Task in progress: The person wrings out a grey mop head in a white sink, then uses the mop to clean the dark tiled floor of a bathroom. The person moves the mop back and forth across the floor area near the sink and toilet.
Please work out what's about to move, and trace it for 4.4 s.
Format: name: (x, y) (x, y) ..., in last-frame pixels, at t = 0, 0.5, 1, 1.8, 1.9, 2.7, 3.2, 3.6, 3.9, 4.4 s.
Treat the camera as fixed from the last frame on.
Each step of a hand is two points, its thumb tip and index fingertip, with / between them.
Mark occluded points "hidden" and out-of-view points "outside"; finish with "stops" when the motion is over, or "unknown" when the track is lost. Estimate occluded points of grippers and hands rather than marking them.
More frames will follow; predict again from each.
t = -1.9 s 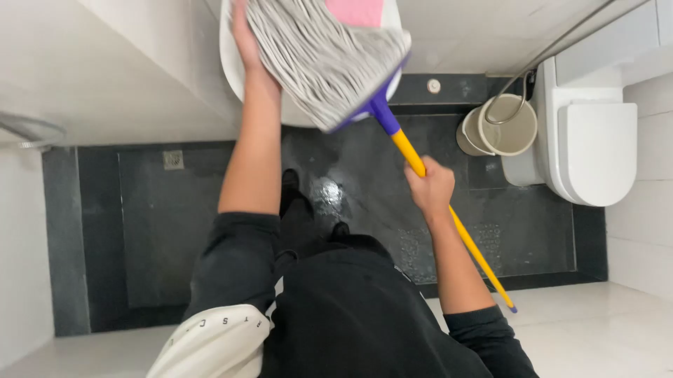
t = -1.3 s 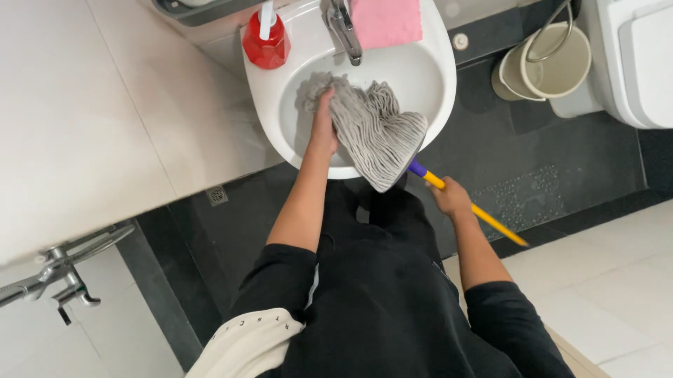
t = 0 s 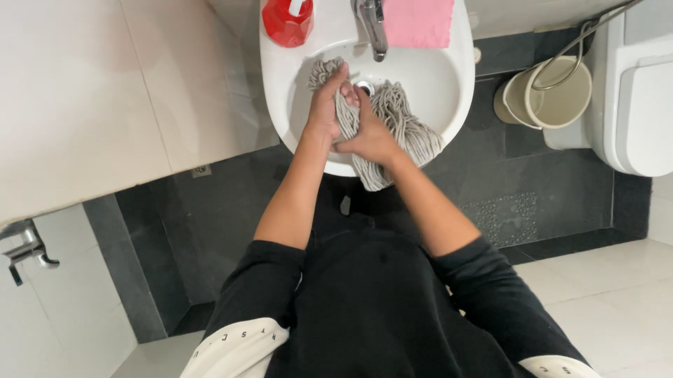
grey string mop with yellow handle: (397, 128) (398, 130) (400, 131) (396, 130) (396, 132) (397, 127) (398, 122) (407, 125) (417, 124) (422, 115)
left hand: (342, 65)/(345, 70) (339, 62)/(337, 67) (309, 64)/(310, 89) (332, 54)/(329, 71) (333, 59)/(331, 75) (335, 57)/(341, 88) (322, 40)/(328, 75) (297, 45)/(307, 76) (310, 56)/(318, 77) (375, 114)/(379, 96)
right hand: (332, 146)/(358, 85) (342, 135)/(355, 120) (338, 134)/(353, 132) (332, 110)/(348, 96) (330, 111)/(347, 103) (334, 116)/(343, 113) (352, 147)/(362, 125) (345, 128)/(357, 118) (357, 127)/(364, 117) (387, 151)/(390, 111)

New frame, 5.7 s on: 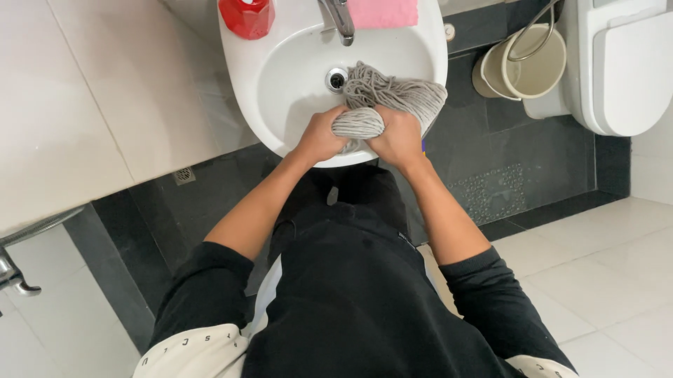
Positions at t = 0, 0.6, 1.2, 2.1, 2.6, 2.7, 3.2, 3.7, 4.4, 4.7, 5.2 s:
grey string mop with yellow handle: (394, 97) (401, 96) (410, 102) (409, 102) (405, 102) (405, 101) (401, 101) (383, 117) (386, 122) (388, 105) (395, 103)
left hand: (350, 134)/(352, 114) (340, 117)/(342, 102) (341, 116)/(347, 103) (342, 120)/(339, 102) (340, 115)/(339, 111) (338, 117)/(339, 107) (332, 127)/(331, 119) (339, 172)/(327, 137) (348, 213)/(350, 182) (366, 123)/(365, 101) (357, 110)/(363, 80)
right hand: (361, 125)/(369, 121) (350, 112)/(358, 106) (357, 117)/(355, 105) (355, 117)/(350, 104) (348, 116)/(353, 105) (348, 115)/(355, 105) (349, 123)/(349, 112) (358, 95)/(365, 78) (367, 101)/(376, 79) (396, 132)/(403, 119) (401, 125)/(415, 104)

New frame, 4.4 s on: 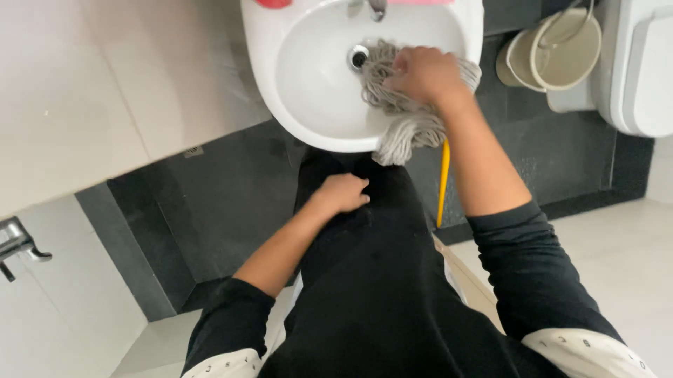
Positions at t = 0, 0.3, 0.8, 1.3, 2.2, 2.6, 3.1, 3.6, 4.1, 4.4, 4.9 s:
grey string mop with yellow handle: (410, 110) (415, 92) (423, 90) (395, 106) (400, 93) (397, 93) (402, 91) (432, 103) (427, 92) (407, 87) (398, 86)
left hand: (361, 201)/(365, 170) (388, 110)/(389, 86) (380, 94)/(390, 63) (365, 100)/(375, 83) (390, 65)/(367, 29) (375, 45)/(368, 32) (369, 38)/(370, 41) (377, 41)/(379, 39) (359, 31)/(363, 42) (347, 37)/(351, 44) (351, 32)/(353, 35)
right hand: (392, 86)/(403, 63) (422, 122)/(430, 109) (427, 114)/(446, 93) (400, 103)/(397, 83) (380, 88)/(391, 78) (384, 88)/(407, 51) (378, 99)/(393, 80) (366, 89)/(401, 31) (370, 83)/(376, 60) (386, 95)/(397, 67) (382, 97)/(395, 74)

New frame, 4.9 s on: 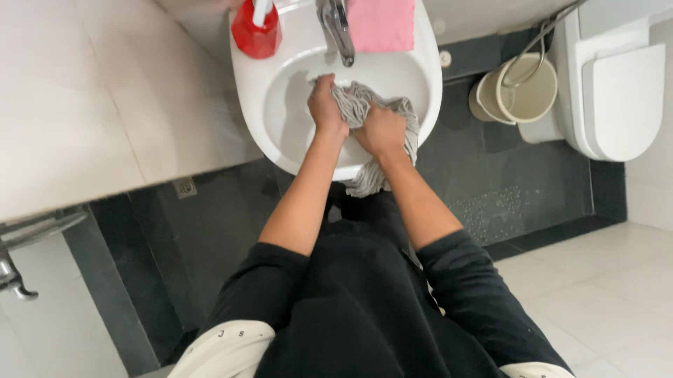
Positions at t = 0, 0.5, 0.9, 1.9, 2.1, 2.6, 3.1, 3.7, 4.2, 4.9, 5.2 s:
grey string mop with yellow handle: (373, 118) (391, 114) (397, 123) (379, 120) (373, 121) (369, 126) (385, 145) (379, 156) (375, 167) (377, 163) (376, 162)
left hand: (329, 74)/(331, 77) (356, 78)/(344, 76) (343, 74)/(346, 84) (320, 96)/(323, 107) (327, 108)/(327, 122) (344, 107)/(332, 105) (344, 176)/(341, 166) (354, 178)/(353, 170) (371, 138)/(374, 86) (358, 115)/(364, 97) (369, 108)/(374, 82)
right hand: (360, 128)/(371, 108) (348, 127)/(367, 115) (355, 134)/(368, 112) (357, 146)/(360, 116) (365, 154)/(371, 138) (372, 142)/(379, 122) (397, 162)/(412, 113) (374, 146)/(382, 130) (372, 133)/(371, 113) (366, 127)/(378, 101) (373, 115)/(377, 106)

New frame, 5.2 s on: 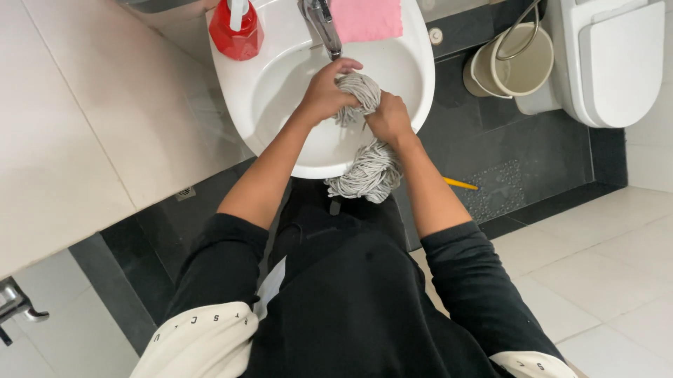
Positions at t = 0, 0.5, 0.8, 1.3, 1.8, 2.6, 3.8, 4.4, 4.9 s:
grey string mop with yellow handle: (370, 155) (372, 157) (372, 158) (368, 163) (365, 167) (363, 164) (363, 167) stops
left hand: (358, 101)/(362, 73) (367, 82)/(362, 75) (371, 80)/(368, 76) (389, 70)/(385, 74) (361, 71)/(359, 78) (389, 92)/(375, 80) (343, 56)/(346, 86) (355, 61)/(346, 92) (392, 85)/(382, 101)
right hand: (363, 108)/(367, 97) (366, 122)/(378, 78) (355, 130)/(392, 69) (360, 111)/(372, 106) (354, 111)/(370, 88) (358, 105)/(364, 94) (366, 118)/(373, 103) (348, 128)/(388, 77) (354, 123)/(362, 116)

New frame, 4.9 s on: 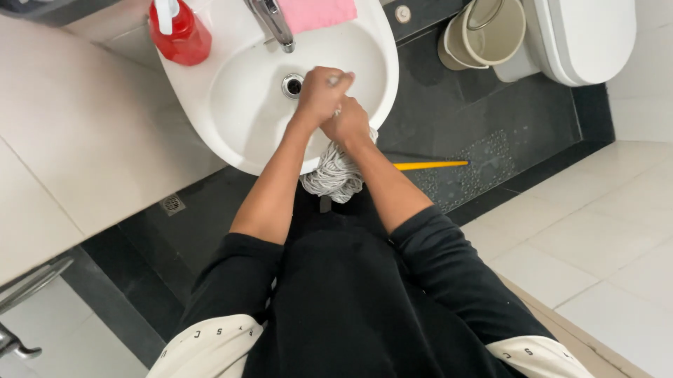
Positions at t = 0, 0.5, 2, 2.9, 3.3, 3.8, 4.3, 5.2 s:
grey string mop with yellow handle: (336, 164) (337, 160) (339, 160) (339, 165) (343, 156) (369, 165) (243, 247) (354, 292)
left hand: (352, 73)/(345, 91) (328, 52)/(331, 57) (342, 73)/(339, 78) (318, 78)/(318, 84) (324, 82)/(325, 87) (348, 134)/(352, 142) (161, 310)/(136, 321) (426, 259)/(413, 247)
right hand: (322, 116)/(330, 108) (318, 111)/(348, 64) (326, 110)/(337, 105) (320, 120)/(330, 110) (345, 135)/(357, 100) (398, 179)/(404, 167) (512, 196)/(512, 187) (494, 352)/(469, 328)

